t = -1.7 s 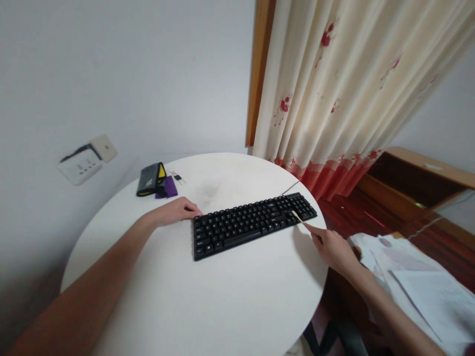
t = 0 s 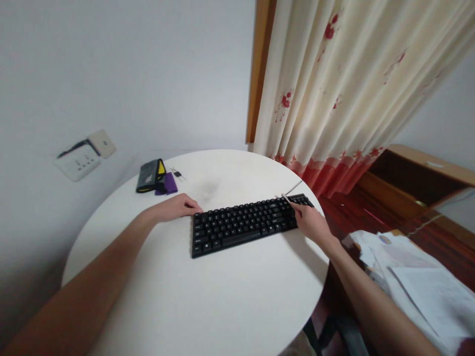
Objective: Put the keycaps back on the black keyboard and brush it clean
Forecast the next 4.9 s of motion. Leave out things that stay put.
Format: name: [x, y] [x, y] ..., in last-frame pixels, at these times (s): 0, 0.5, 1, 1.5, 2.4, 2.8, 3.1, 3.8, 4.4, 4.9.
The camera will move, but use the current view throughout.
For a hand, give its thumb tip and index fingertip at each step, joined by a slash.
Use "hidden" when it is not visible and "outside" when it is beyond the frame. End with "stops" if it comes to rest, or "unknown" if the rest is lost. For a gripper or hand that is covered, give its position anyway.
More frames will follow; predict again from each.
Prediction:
white toothbrush: [291, 203] [304, 226] [314, 220] [296, 204] [319, 240] [311, 203] [302, 203] [322, 227] [311, 205] [325, 228]
right hand: [297, 210]/[290, 203] [314, 240]/[305, 228] [323, 235]/[315, 223] [302, 211]/[296, 204] [334, 256]/[321, 242] [317, 211]/[311, 202] [309, 211]/[303, 204] [333, 236]/[321, 225] [315, 213]/[309, 205] [336, 240]/[325, 229]

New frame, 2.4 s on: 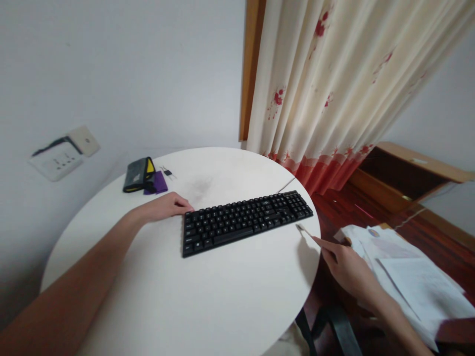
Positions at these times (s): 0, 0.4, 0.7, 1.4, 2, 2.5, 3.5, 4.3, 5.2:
white toothbrush: [311, 235] [303, 199] [295, 200] [313, 222] [303, 202] [316, 224] [312, 211] [330, 213] [320, 221]
right hand: [325, 250]/[313, 237] [309, 207]/[303, 199] [301, 207]/[296, 200] [324, 231]/[312, 220] [307, 209]/[301, 201] [327, 235]/[317, 224] [320, 220]/[313, 212] [341, 221]/[335, 221] [329, 229]/[321, 224]

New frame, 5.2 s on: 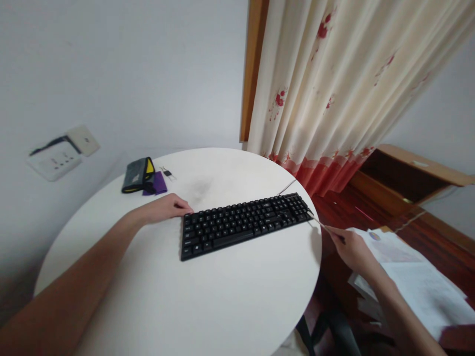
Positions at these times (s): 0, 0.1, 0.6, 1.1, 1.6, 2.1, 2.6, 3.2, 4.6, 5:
white toothbrush: [321, 224] [326, 230] [311, 206] [322, 222] [313, 209] [331, 242] [319, 230] [317, 233] [304, 227] [284, 232]
right hand: [330, 232]/[322, 227] [336, 236]/[328, 231] [316, 210]/[309, 207] [326, 227]/[319, 222] [318, 214]/[311, 209] [344, 251]/[334, 243] [325, 242]/[318, 233] [320, 248]/[315, 236] [303, 243]/[303, 230] [282, 253]/[283, 237]

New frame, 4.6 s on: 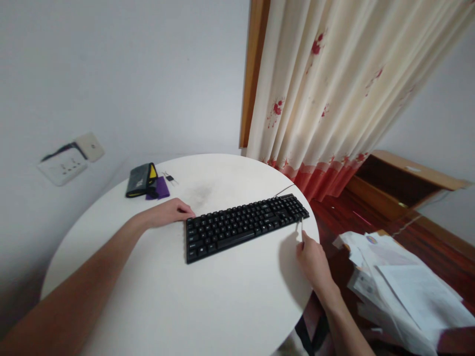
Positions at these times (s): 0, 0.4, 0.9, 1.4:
white toothbrush: [303, 230] [284, 235] [245, 257] [193, 288]
right hand: [303, 245]/[302, 233] [282, 255]/[283, 240] [240, 289]/[245, 259] [182, 348]/[182, 302]

